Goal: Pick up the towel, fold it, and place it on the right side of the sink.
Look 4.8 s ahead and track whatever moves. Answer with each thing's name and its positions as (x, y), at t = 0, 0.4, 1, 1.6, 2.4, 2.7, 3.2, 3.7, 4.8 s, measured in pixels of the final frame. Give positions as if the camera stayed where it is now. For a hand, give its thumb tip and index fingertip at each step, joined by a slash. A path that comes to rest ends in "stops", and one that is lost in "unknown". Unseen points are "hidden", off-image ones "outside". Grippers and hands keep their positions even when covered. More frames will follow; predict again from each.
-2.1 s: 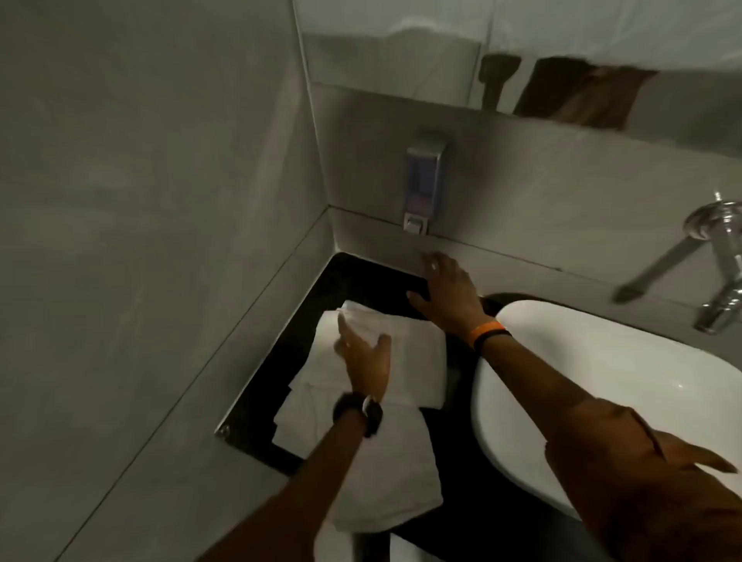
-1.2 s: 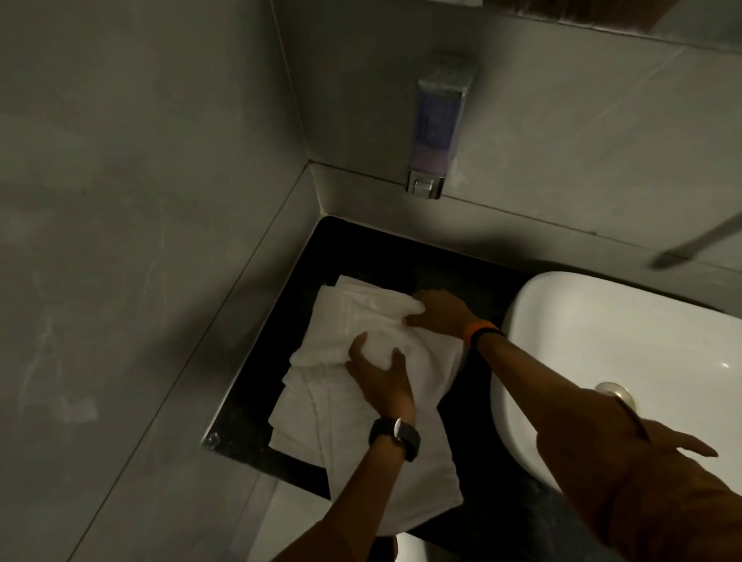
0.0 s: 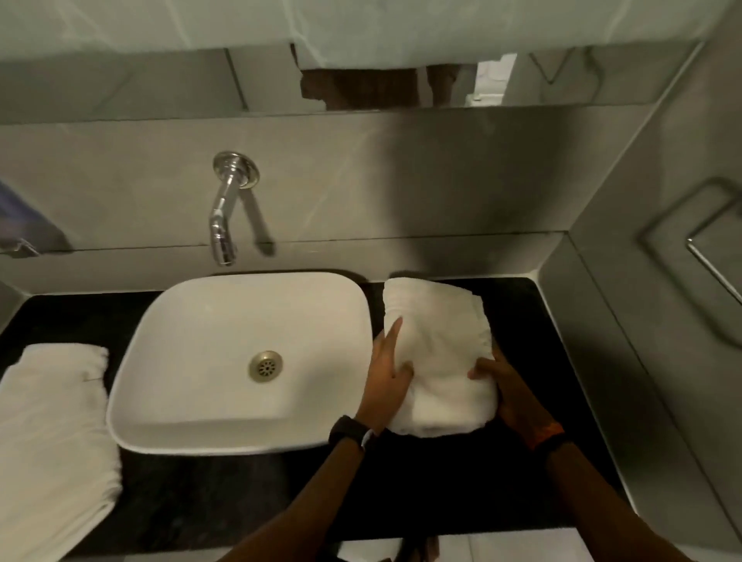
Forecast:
white hand towel: (438, 357) (443, 393) (446, 394) (445, 402) (447, 413) (447, 423) (446, 410) (501, 351) (545, 298)
left hand: (414, 370)/(398, 330) (421, 443)/(420, 414) (445, 481)/(440, 449) (445, 482)/(434, 447) (446, 470)/(436, 428) (454, 457)/(435, 408) (448, 434)/(427, 391) (509, 360)/(486, 348) (512, 302)/(507, 282)
right hand: (463, 378)/(465, 341) (489, 447)/(495, 409) (473, 439)/(461, 427) (449, 452)/(451, 431) (444, 454)/(446, 418) (449, 473)/(443, 418) (461, 421)/(463, 391) (520, 362)/(523, 348) (521, 312)/(527, 291)

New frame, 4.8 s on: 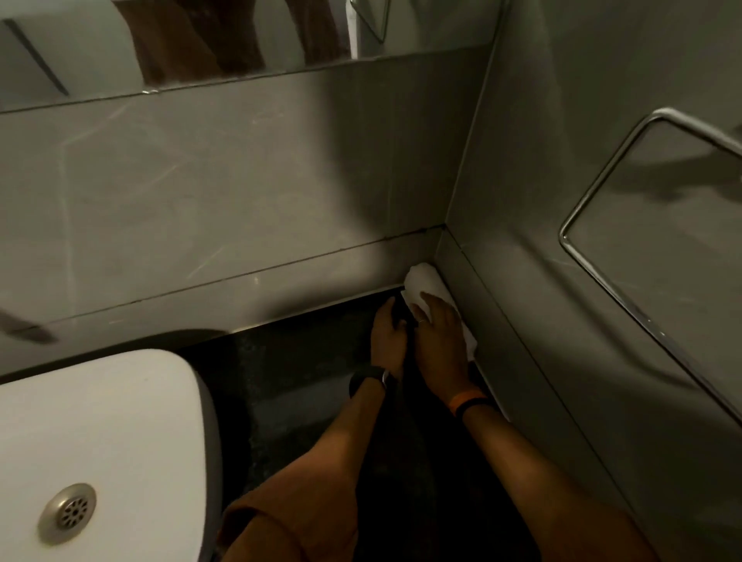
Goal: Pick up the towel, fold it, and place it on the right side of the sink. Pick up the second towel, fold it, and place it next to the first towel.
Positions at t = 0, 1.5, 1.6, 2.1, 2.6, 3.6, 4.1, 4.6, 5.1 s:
white hand towel: hidden outside outside outside outside (323, 469) (328, 470) (330, 479) (331, 483)
left hand: (399, 325)/(391, 299) outside outside outside outside (307, 561)/(306, 545) outside (331, 549)/(339, 520) (339, 533)/(339, 506)
right hand: (411, 334)/(415, 305) outside outside outside (48, 554)/(49, 488) (393, 542)/(378, 517) outside/(393, 545) outside/(374, 531) outside/(362, 503)

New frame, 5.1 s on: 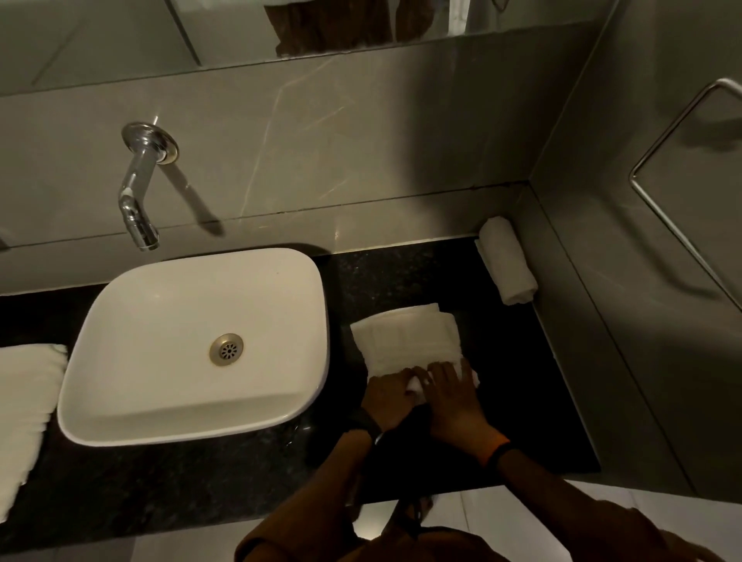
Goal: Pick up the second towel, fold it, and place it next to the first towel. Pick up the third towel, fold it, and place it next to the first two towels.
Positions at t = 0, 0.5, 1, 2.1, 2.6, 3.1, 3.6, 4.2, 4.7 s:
white hand towel: (412, 353) (414, 362) (415, 367) (443, 299) (471, 264) (469, 257) (478, 266) stops
white hand towel: (23, 417) (23, 417) (23, 417) (23, 417) (23, 417) (23, 417) (23, 417) (68, 420) (100, 415)
left hand: (410, 392)/(409, 380) (413, 403)/(408, 378) (410, 398)/(406, 358) (452, 339)/(432, 287) (484, 301)/(465, 256) (443, 290)/(432, 246) (228, 291)/(195, 255) outside outside
right hand: (425, 425)/(426, 382) (425, 417)/(422, 374) (413, 403)/(414, 358) (439, 319)/(461, 299) (476, 293)/(491, 266) (454, 279)/(477, 250) (239, 292)/(268, 239) outside outside

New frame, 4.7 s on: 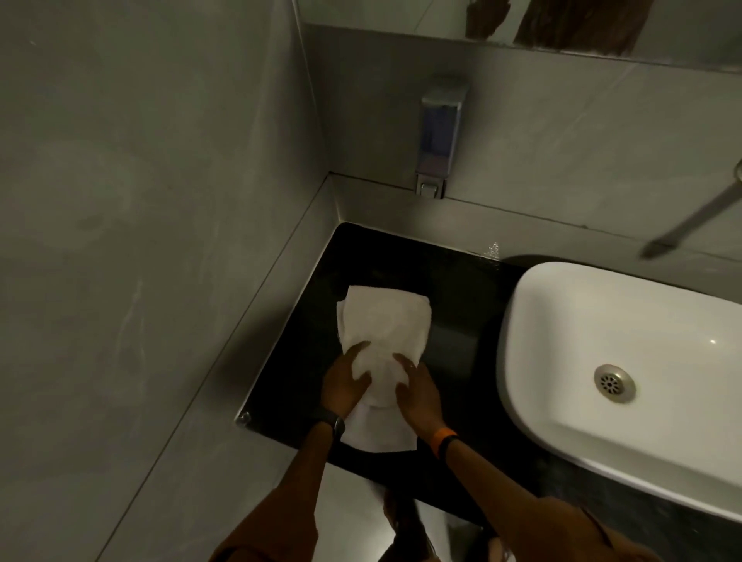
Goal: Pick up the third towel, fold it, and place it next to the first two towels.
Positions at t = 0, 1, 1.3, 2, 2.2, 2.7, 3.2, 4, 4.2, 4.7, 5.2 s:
white hand towel: (381, 362) outside outside outside outside outside outside outside stops
left hand: (371, 367)/(362, 347) outside outside outside outside outside outside outside outside outside outside
right hand: (402, 382)/(398, 352) outside outside outside outside outside outside outside outside outside outside

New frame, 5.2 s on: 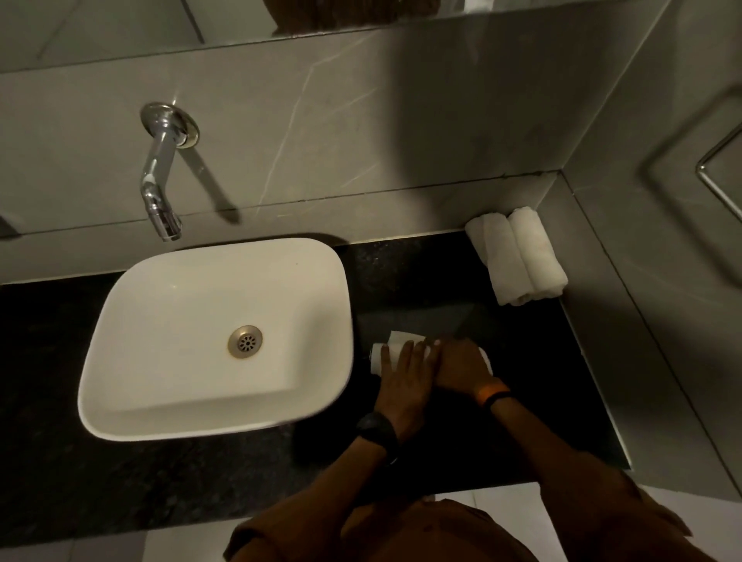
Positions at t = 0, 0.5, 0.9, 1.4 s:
white hand towel: (427, 357) (428, 325) (459, 285) (470, 259)
left hand: (430, 400)/(429, 346) (428, 351)/(419, 311) (464, 332)/(447, 281) (485, 304)/(455, 253)
right hand: (423, 366)/(430, 356) (441, 360)/(453, 316) (452, 331)/(474, 286) (476, 306)/(477, 257)

